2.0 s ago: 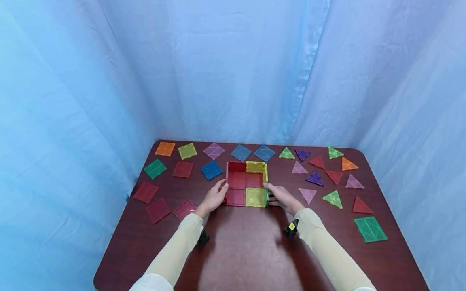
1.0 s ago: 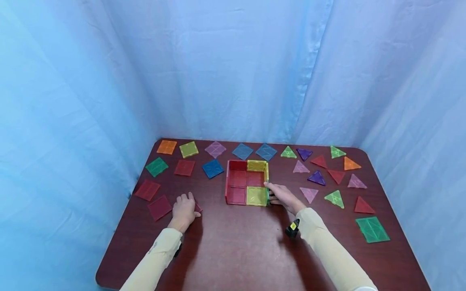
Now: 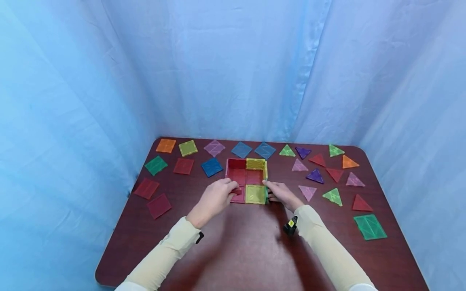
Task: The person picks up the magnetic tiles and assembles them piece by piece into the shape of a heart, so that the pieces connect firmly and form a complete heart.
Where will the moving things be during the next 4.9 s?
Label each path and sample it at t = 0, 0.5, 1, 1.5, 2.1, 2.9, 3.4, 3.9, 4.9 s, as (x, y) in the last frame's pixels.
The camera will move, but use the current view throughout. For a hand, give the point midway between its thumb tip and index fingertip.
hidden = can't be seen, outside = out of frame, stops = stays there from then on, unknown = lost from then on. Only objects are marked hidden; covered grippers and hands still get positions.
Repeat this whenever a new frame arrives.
magenta square tile: (234, 191) (245, 199) (238, 197) (236, 200) stops
green square tile: (370, 227) (370, 227) (370, 227) (370, 227) (370, 227) (367, 227) (351, 223) (283, 194) (255, 201)
left hand: (242, 193) (254, 201) (247, 198) (244, 183) (231, 175) stops
right hand: (267, 184) (268, 183) (269, 182) (270, 182) (321, 188) (368, 227) (353, 214) (286, 196) (258, 199)

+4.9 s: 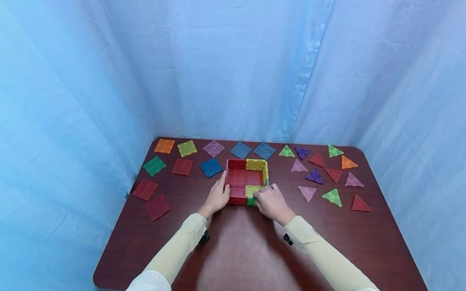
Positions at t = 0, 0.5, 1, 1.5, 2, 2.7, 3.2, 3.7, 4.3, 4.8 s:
magenta square tile: (158, 208) (158, 208) (158, 208) (160, 207) (163, 207) (188, 184) (231, 161) (240, 170) (240, 170) (237, 168)
left hand: (232, 177) (231, 179) (211, 190) (173, 201) (171, 205) (200, 177) (237, 160) (247, 169) (245, 169) (209, 163)
right hand: (258, 200) (256, 199) (261, 184) (269, 179) (269, 180) stops

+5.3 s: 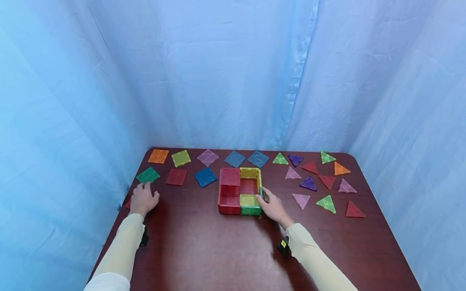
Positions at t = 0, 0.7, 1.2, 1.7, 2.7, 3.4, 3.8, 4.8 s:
red square tile: (130, 202) (140, 200) (141, 201) (167, 179) (253, 173) (252, 177) stops
left hand: (158, 187) (146, 199) (148, 200) (171, 178) (257, 173) (256, 179) (246, 178) (227, 167)

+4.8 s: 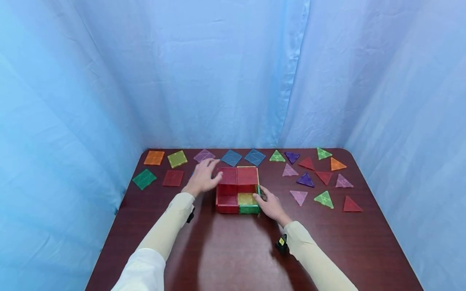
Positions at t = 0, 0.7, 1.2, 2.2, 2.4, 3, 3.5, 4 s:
dark blue square tile: hidden (205, 176) (204, 181) (212, 174) (221, 178) (228, 191) (228, 196) (227, 196)
left hand: (224, 166) (208, 178) (207, 184) (218, 175) (226, 177) (234, 190) (234, 194) (233, 196)

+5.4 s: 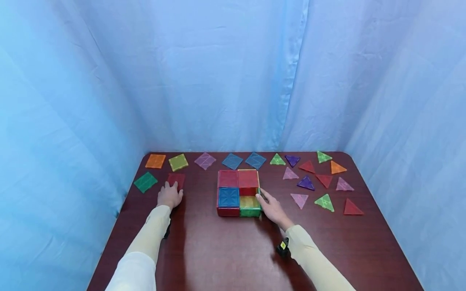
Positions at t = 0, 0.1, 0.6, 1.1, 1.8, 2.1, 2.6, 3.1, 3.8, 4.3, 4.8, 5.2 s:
multicolored magnetic tile box: (239, 192) (239, 192) (239, 192) (239, 192) (239, 192) (239, 192) (239, 192) (239, 192) (206, 205) (159, 220) (155, 221) (151, 223)
magenta square tile: (229, 213) (229, 213) (229, 213) (229, 213) (229, 213) (229, 213) (229, 213) (229, 212) (198, 228) (145, 246) (143, 247) (139, 250)
green square tile: (250, 213) (250, 213) (250, 213) (250, 213) (250, 213) (250, 213) (250, 213) (250, 212) (217, 225) (166, 244) (163, 244) (159, 247)
magenta square tile: (228, 179) (228, 179) (228, 179) (228, 179) (228, 179) (228, 179) (228, 179) (228, 178) (194, 192) (146, 207) (144, 208) (139, 210)
red square tile: (248, 179) (248, 179) (248, 179) (248, 179) (248, 179) (248, 179) (248, 179) (248, 179) (214, 190) (168, 205) (166, 205) (161, 208)
dark blue square tile: (229, 197) (229, 197) (229, 197) (229, 197) (229, 197) (229, 197) (229, 197) (230, 197) (198, 212) (148, 229) (145, 230) (141, 232)
red square tile: (175, 181) (179, 183) (184, 188) (212, 175) (250, 196) (250, 197) (250, 197) (249, 197) (216, 209) (166, 227) (163, 227) (159, 231)
left hand: (185, 186) (186, 188) (188, 190) (213, 179) (252, 197) (252, 199) (253, 198) (228, 178) (191, 194) (142, 208) (137, 211) (133, 214)
right hand: (262, 190) (261, 190) (262, 190) (262, 190) (264, 188) (263, 188) (263, 188) (263, 188) (229, 199) (183, 217) (252, 179) (286, 179)

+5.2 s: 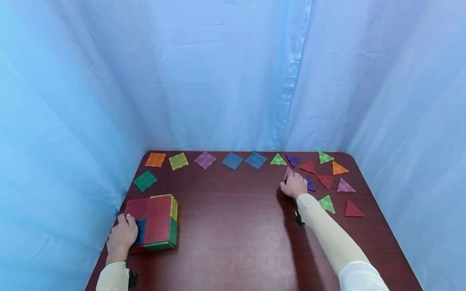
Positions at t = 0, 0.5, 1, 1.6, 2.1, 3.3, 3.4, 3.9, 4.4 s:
light pink triangle tile: (289, 173) (262, 181) (238, 192) (237, 192) (232, 191) (237, 193) stops
dark purple triangle tile: (310, 184) (310, 184) (310, 184) (310, 184) (310, 184) (244, 191) stops
left hand: (131, 214) (132, 211) (209, 196) (236, 198) (233, 198) (241, 202) (241, 203) stops
right hand: (287, 180) (263, 188) (243, 200) (243, 200) (277, 181) (249, 195) (248, 196) (249, 196) (256, 185)

